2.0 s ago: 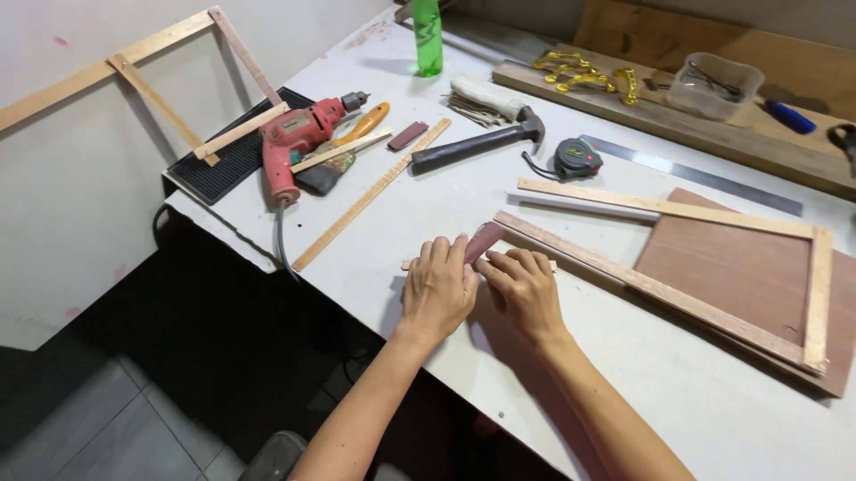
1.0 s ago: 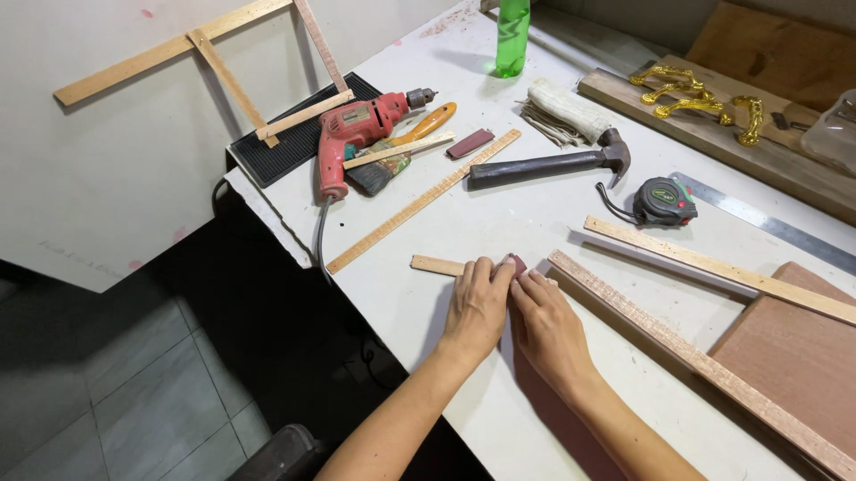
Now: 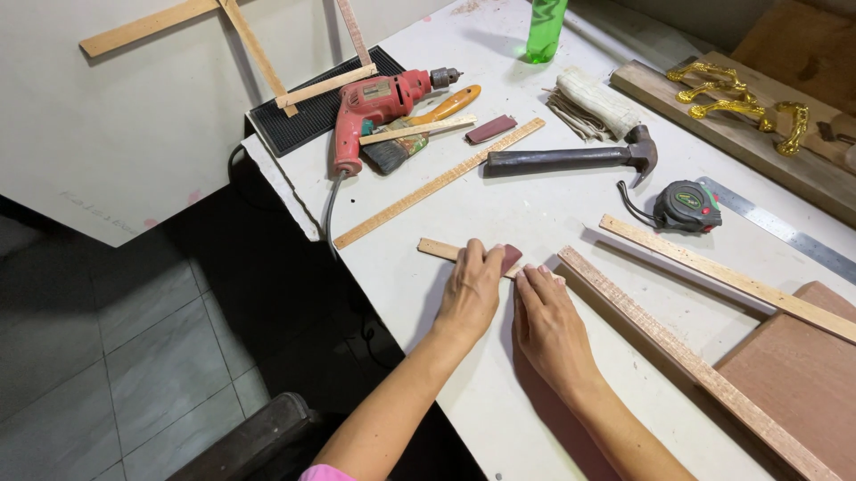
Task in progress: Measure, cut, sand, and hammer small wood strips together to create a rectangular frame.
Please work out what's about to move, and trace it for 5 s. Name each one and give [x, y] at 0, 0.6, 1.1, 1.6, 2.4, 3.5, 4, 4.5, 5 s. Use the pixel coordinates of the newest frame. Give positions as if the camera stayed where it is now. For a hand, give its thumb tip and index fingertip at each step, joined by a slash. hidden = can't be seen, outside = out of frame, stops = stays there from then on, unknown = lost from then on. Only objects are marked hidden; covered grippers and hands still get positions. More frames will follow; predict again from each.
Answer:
folded maroon sandpaper: [507, 258] [522, 264] [457, 236] [481, 243] [453, 233] [515, 259] [447, 229] [441, 231] [513, 259]
left hand: [491, 271]/[499, 251] [515, 278]/[511, 264] [454, 247]/[454, 239] [478, 254]/[482, 251] [450, 243]/[453, 245] [501, 267]/[505, 263] [434, 237]/[443, 231] [435, 239]/[440, 236] [503, 267]/[509, 261]
right hand: [523, 301]/[522, 273] [529, 307]/[526, 272] [539, 292]/[526, 263] [540, 284]/[523, 262] [530, 280]/[524, 265] [534, 284]/[529, 267] [535, 283]/[527, 266] [529, 279]/[528, 268] [522, 286]/[516, 264]

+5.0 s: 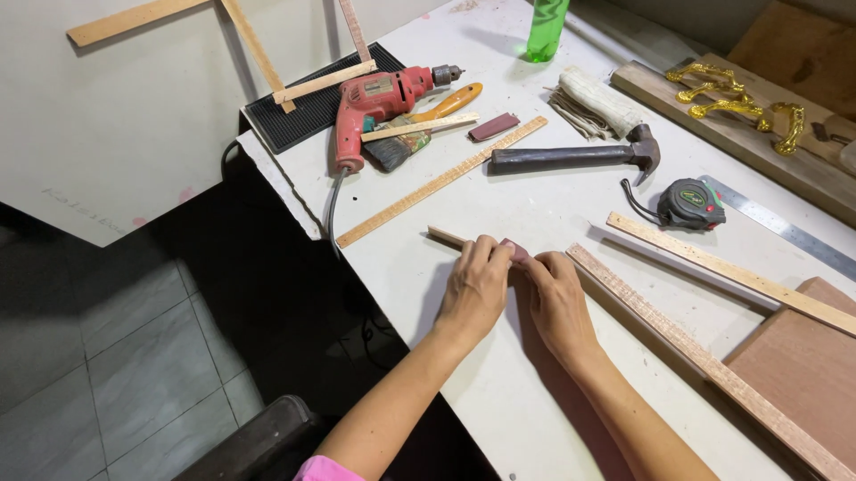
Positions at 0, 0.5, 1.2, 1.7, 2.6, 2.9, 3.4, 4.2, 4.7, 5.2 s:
folded maroon sandpaper: [515, 253] [448, 225] [445, 225] [474, 238] [448, 228] [507, 253] [441, 234] [456, 235] [510, 255] [487, 246]
left hand: [505, 261]/[511, 255] [440, 231]/[448, 227] [435, 232]/[442, 229] [463, 248]/[471, 244] [441, 234]/[446, 231] [501, 263]/[508, 259] [430, 244]/[440, 239] [446, 245]/[454, 236] [504, 270]/[506, 259] [482, 261]/[483, 253]
right hand: [525, 280]/[519, 258] [533, 277]/[520, 258] [532, 277]/[520, 257] [533, 277]/[521, 256] [534, 278]/[516, 259] [528, 294]/[527, 270] [533, 295]/[526, 269] [534, 300]/[527, 268] stops

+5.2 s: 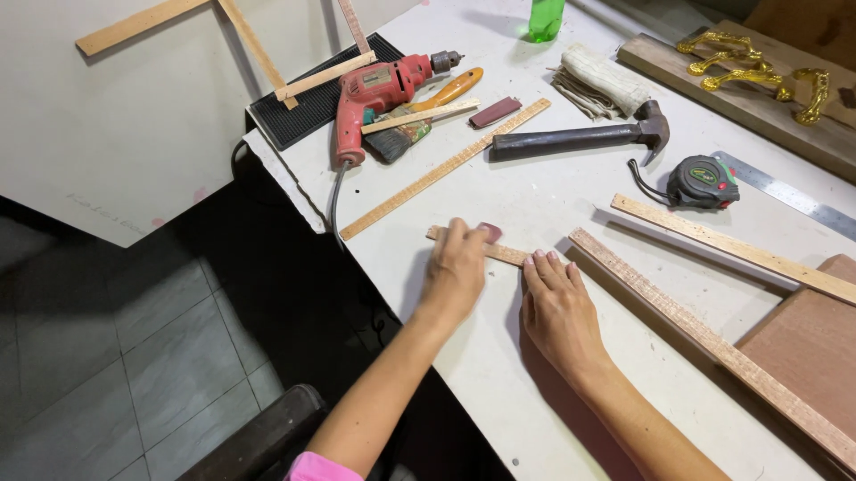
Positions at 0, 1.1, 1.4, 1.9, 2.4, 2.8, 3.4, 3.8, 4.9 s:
folded maroon sandpaper: [488, 234] [455, 226] [487, 236] [441, 226] [507, 263] [494, 276] [440, 271] [483, 219] [462, 234]
short flat wood strip: [500, 253] [504, 254] [501, 252] [499, 255] [494, 261] [479, 262] [454, 261] [451, 277] [468, 237]
left hand: [483, 249]/[485, 241] [450, 239]/[450, 235] [484, 250]/[483, 243] [439, 236]/[441, 228] [495, 258]/[496, 252] [446, 276]/[451, 270] [445, 294]/[438, 292] [450, 293]/[440, 282] [453, 260]/[459, 252]
right hand: [534, 289]/[530, 258] [537, 291]/[530, 258] [538, 293]/[531, 259] [538, 295]/[531, 261] [485, 300]/[520, 233] [498, 306]/[501, 255] [475, 296]/[446, 262] [520, 243]/[492, 209] [484, 265]/[466, 229]

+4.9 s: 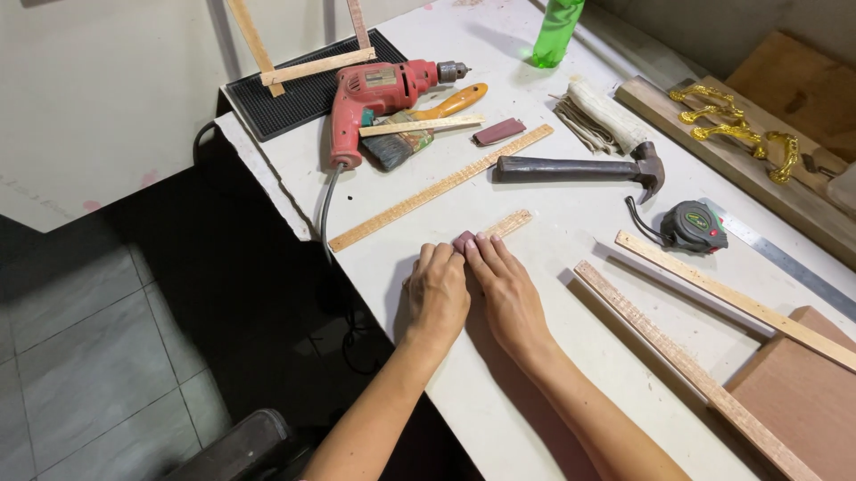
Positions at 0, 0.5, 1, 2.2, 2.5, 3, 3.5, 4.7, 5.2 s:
folded maroon sandpaper: [465, 244] [507, 212] [485, 230] [458, 249] [491, 223] [488, 247] [518, 250] [470, 257] [536, 237]
short flat wood strip: [471, 247] [471, 247] [476, 246] [474, 248] [473, 248] [488, 259] [495, 264] [487, 267] [487, 265]
right hand: [487, 278]/[471, 239] [532, 243]/[514, 204] [517, 260]/[495, 224] [488, 287]/[463, 246] [518, 254]/[500, 217] [516, 297]/[498, 244] [535, 286]/[529, 246] [482, 305]/[476, 257] [552, 276]/[548, 233]

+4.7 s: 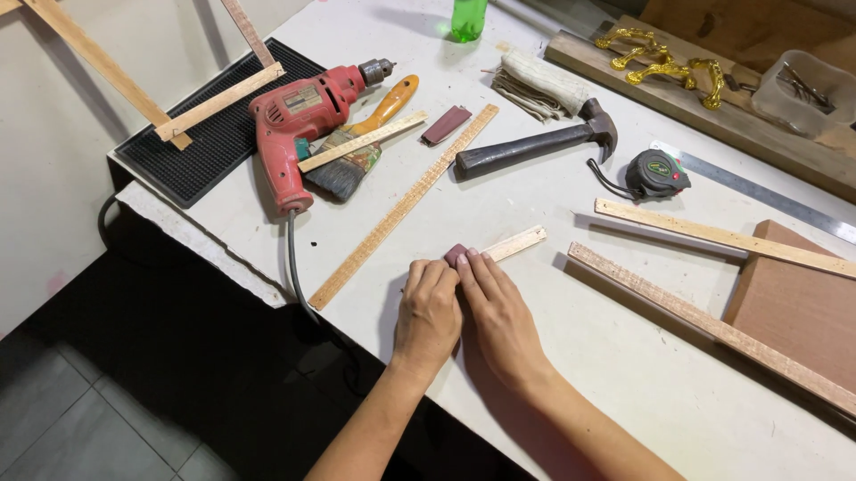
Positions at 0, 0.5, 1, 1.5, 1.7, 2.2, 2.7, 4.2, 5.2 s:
folded maroon sandpaper: [457, 257] [515, 220] [496, 233] [472, 254] [514, 227] [475, 252] [510, 239] [465, 206] [504, 239]
short flat wood strip: [476, 262] [475, 261] [476, 261] [474, 261] [474, 261] [473, 262] [477, 259] [503, 243] [498, 246]
left hand: [448, 282]/[456, 277] [450, 283]/[456, 276] [451, 281]/[456, 275] [448, 281]/[454, 276] [448, 280]/[455, 274] [447, 281]/[455, 276] [445, 265]/[453, 265] [458, 221]/[465, 206] [492, 253]/[500, 240]
right hand: [481, 301]/[464, 256] [539, 254]/[525, 213] [523, 263]/[504, 228] [502, 293]/[482, 253] [540, 262]/[526, 223] [500, 289]/[485, 248] [537, 287]/[513, 232] [527, 279]/[524, 257] [537, 280]/[530, 255]

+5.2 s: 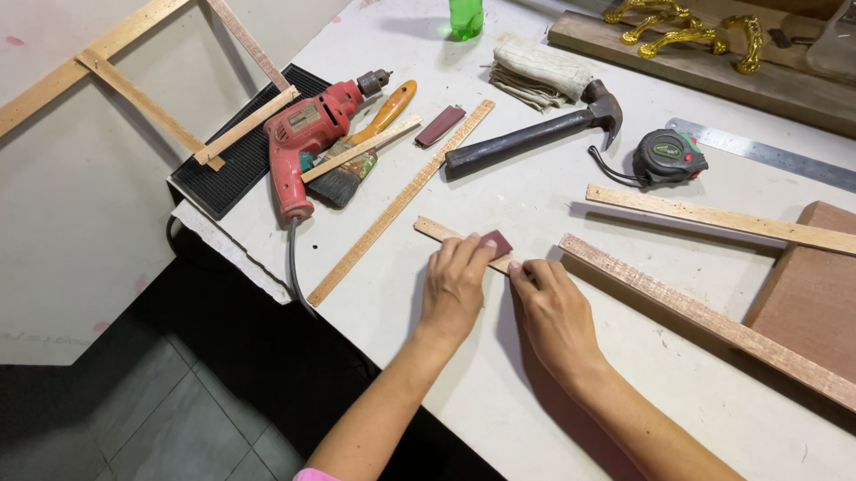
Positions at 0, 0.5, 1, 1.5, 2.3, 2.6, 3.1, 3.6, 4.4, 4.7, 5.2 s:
folded maroon sandpaper: [494, 246] [494, 253] [466, 230] [427, 220] [440, 222] [488, 245] [458, 229] [419, 232] [426, 237] [493, 264] [430, 240]
short flat wood strip: [483, 254] [485, 255] [486, 260] [481, 252] [483, 255] [483, 255] [485, 262] [471, 266] [477, 270] stops
left hand: [482, 261]/[490, 248] [484, 260]/[497, 252] [449, 238]/[459, 229] [416, 238]/[424, 228] [428, 240]/[438, 232] [471, 261]/[481, 256] [444, 246]/[453, 232] [414, 246]/[421, 237] [415, 255]/[422, 245] [471, 282]/[486, 274] [419, 263]/[428, 250]
right hand: [525, 288]/[516, 262] [535, 292]/[517, 265] [534, 298]/[518, 266] [539, 296]/[517, 266] [536, 296]/[520, 266] [528, 292]/[516, 264] [528, 285]/[516, 258] [531, 294]/[506, 273] [522, 302]/[512, 280] stops

